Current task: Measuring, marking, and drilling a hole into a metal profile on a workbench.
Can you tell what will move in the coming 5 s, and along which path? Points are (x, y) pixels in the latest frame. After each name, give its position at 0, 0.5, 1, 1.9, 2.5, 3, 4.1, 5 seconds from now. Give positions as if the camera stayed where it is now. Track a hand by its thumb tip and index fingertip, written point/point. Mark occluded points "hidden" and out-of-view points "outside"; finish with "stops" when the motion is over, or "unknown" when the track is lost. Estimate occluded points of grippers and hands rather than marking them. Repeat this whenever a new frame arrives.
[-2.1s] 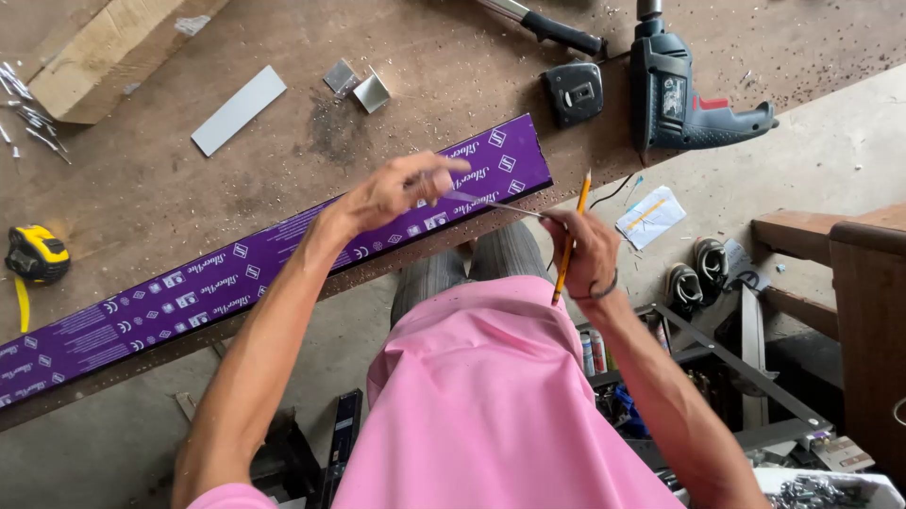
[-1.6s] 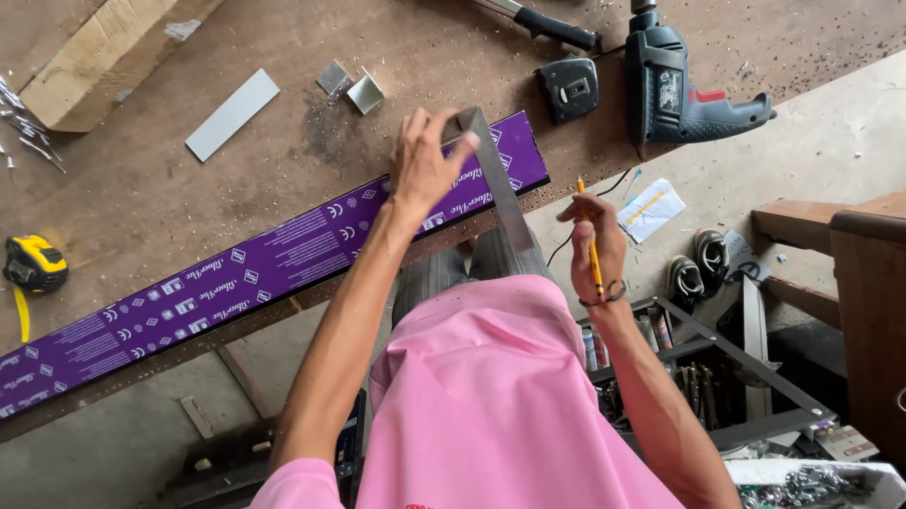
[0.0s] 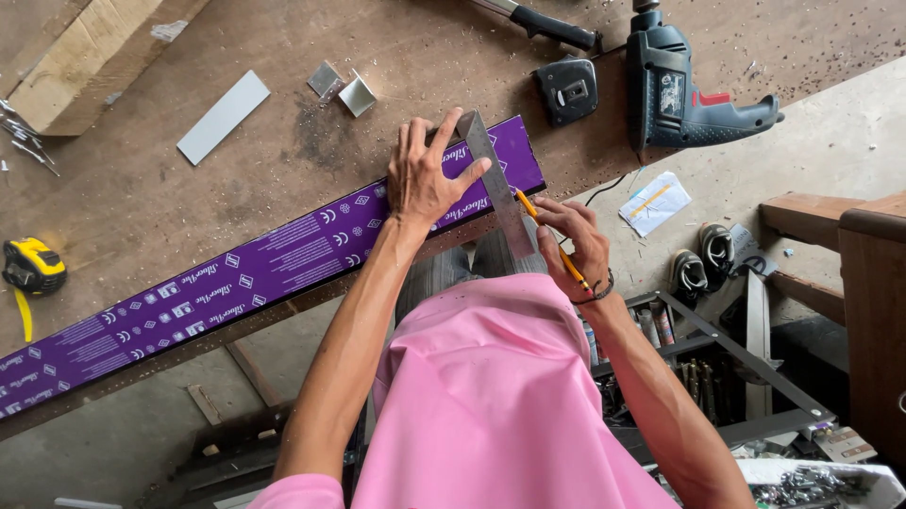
yellow pencil: (551, 238) (524, 185) (524, 182) (567, 241) (533, 199) (536, 204) (544, 232) (575, 237)
right hand: (541, 227)/(537, 218) (510, 173)/(509, 168) (514, 164)/(509, 163) (548, 231)/(545, 211) (514, 190)/(508, 175) (519, 193)/(511, 182) (528, 222)/(519, 211) (553, 225)/(537, 217)

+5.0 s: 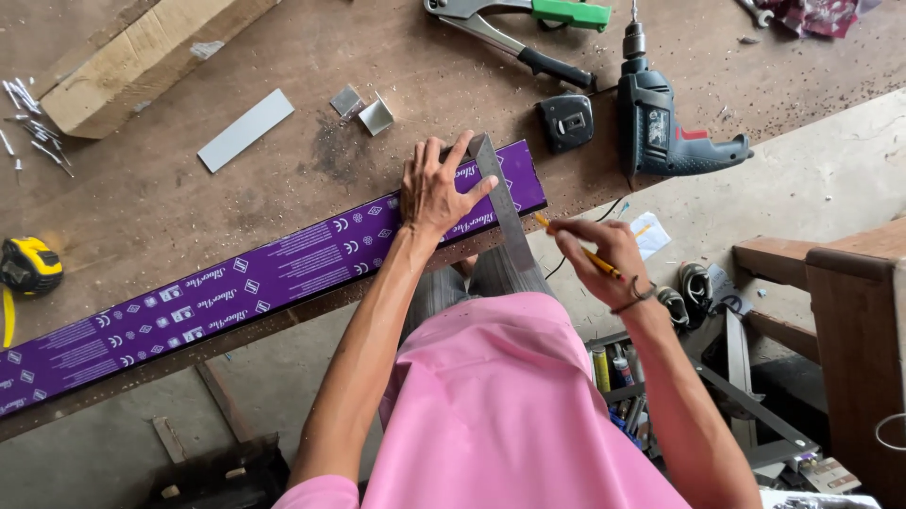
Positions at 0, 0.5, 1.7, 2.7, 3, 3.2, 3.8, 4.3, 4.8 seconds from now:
long purple-wrapped metal profile: (272, 276) (272, 276) (272, 276) (284, 286) (310, 277) (319, 276) (255, 302) (221, 314) (176, 319)
metal try square: (500, 195) (497, 194) (257, 185) (220, 184) stops
yellow pencil: (579, 246) (531, 192) (581, 287) (418, 230) (419, 229) (418, 230) (421, 229) (399, 238) hidden
left hand: (493, 180)/(468, 137) (495, 183)/(466, 137) (220, 205)/(203, 199) (212, 351)/(167, 284) (207, 348)/(165, 282) (204, 348)/(161, 284) (210, 345)/(171, 283) (198, 346)/(161, 283) (207, 349)/(162, 287)
right hand: (559, 234)/(544, 227) (517, 179)/(510, 165) (563, 259)/(564, 232) (405, 272)/(380, 202) (409, 217)/(381, 197) (409, 218)/(381, 201) (407, 269)/(383, 201) (400, 233)/(355, 206) unknown

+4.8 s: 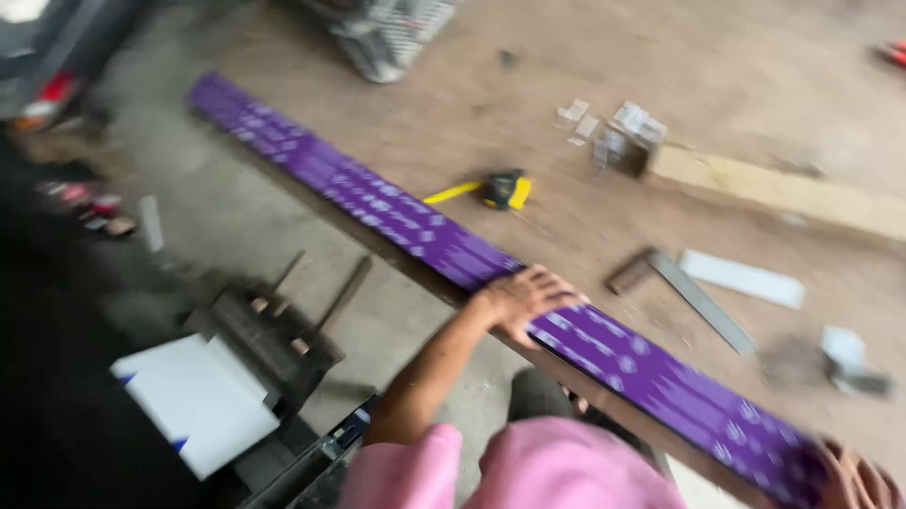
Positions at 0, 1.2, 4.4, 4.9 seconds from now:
long purple-wrapped metal profile: (474, 269) (566, 335) (511, 295) (511, 295)
black tape measure: hidden outside (807, 501) outside
left hand: (538, 349)/(586, 299) (690, 461)/(757, 407) (511, 296)/(513, 299) (524, 303)/(517, 312)

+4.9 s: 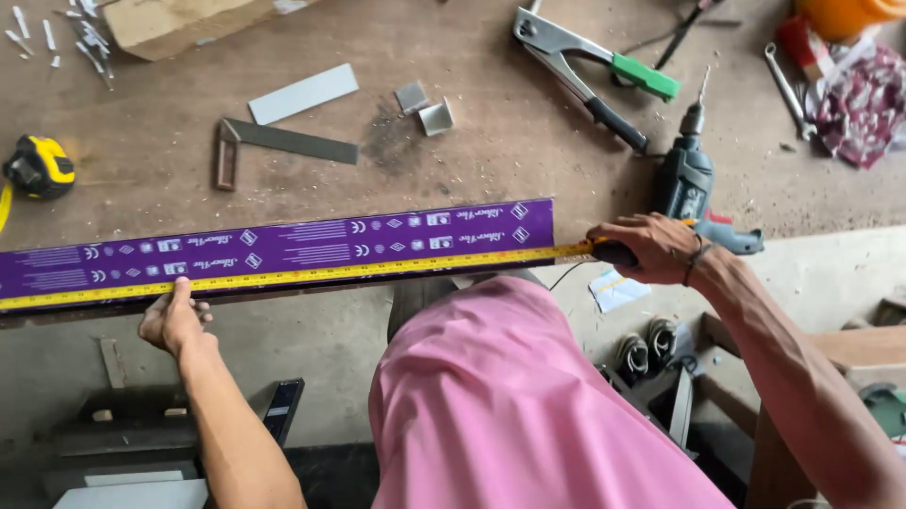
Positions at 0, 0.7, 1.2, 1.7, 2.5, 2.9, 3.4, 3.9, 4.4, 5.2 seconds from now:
black tape measure: (614, 252) (607, 244) (612, 247) (622, 230) (609, 226) (609, 228) (605, 229) (602, 229) (594, 232) (591, 232)
left hand: (179, 278)/(182, 290) (191, 279)/(189, 296) (200, 278)/(196, 283) (211, 268)/(208, 282) (196, 267)/(193, 285) (196, 267)/(195, 283) (198, 269)/(198, 281) (190, 273)/(192, 288) (189, 275)/(182, 293) (187, 276)/(171, 300)
right hand: (617, 261)/(589, 238) (616, 261)/(583, 232) (610, 259)/(583, 240) (608, 250)/(588, 226) (607, 253)/(584, 234) (607, 252)/(589, 238) (606, 253)/(578, 233) (603, 252)/(572, 232) (603, 254)/(565, 231) (601, 254)/(564, 232)

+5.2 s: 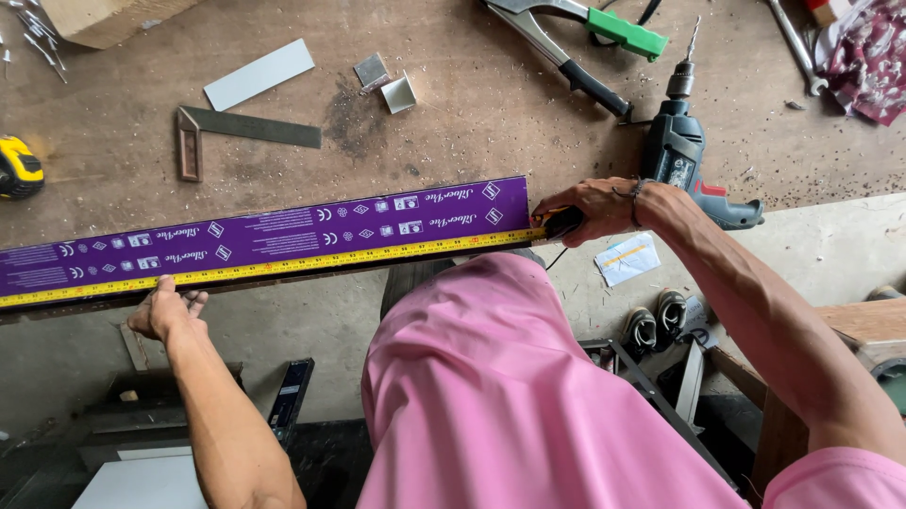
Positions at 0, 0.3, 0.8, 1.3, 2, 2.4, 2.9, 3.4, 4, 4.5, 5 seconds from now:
black tape measure: (563, 222) (564, 222) (564, 222) (564, 222) (563, 221) (563, 221) (563, 221) (562, 220) (562, 222) (557, 227) (383, 259)
left hand: (164, 278)/(150, 302) (163, 279)/(148, 303) (166, 277)/(151, 302) (166, 277)/(153, 302) (165, 278)/(153, 303) (166, 278)/(153, 303) (167, 278)/(154, 302) (168, 278)/(156, 302) (169, 277)/(166, 295) (125, 302)/(120, 297) (87, 289)/(109, 278)
right hand: (573, 245)/(537, 222) (573, 246)/(537, 221) (572, 246)/(536, 221) (571, 247)/(536, 221) (571, 247)/(539, 222) (573, 247)/(539, 225) (570, 246)/(537, 223) (572, 247)/(537, 223) (572, 246)/(539, 224) (560, 262)/(530, 214) (372, 288)/(339, 235)

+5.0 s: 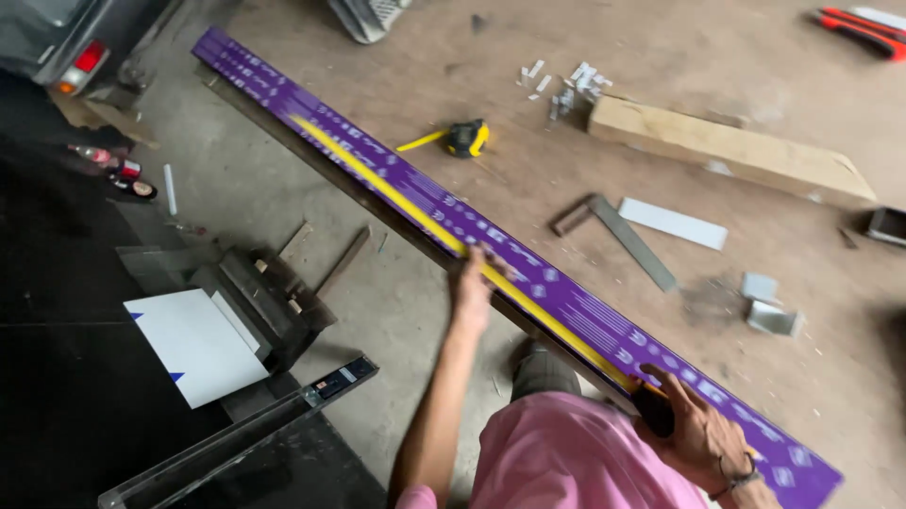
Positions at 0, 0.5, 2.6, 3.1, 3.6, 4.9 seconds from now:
long purple-wrapped metal profile: (488, 247) (488, 247) (273, 190) (394, 323) (439, 310) (493, 278)
yellow pencil: hidden hidden (584, 443) hidden hidden outside
black tape measure: (653, 409) (690, 465) (881, 449) stops
left hand: (482, 246)/(495, 251) (469, 243)/(463, 237) (225, 197)/(258, 179) (360, 347)/(388, 292) (403, 298)/(425, 256) (592, 241)/(595, 209)
right hand: (637, 424)/(648, 366) (675, 458)/(710, 437) (577, 401)/(571, 402) unknown

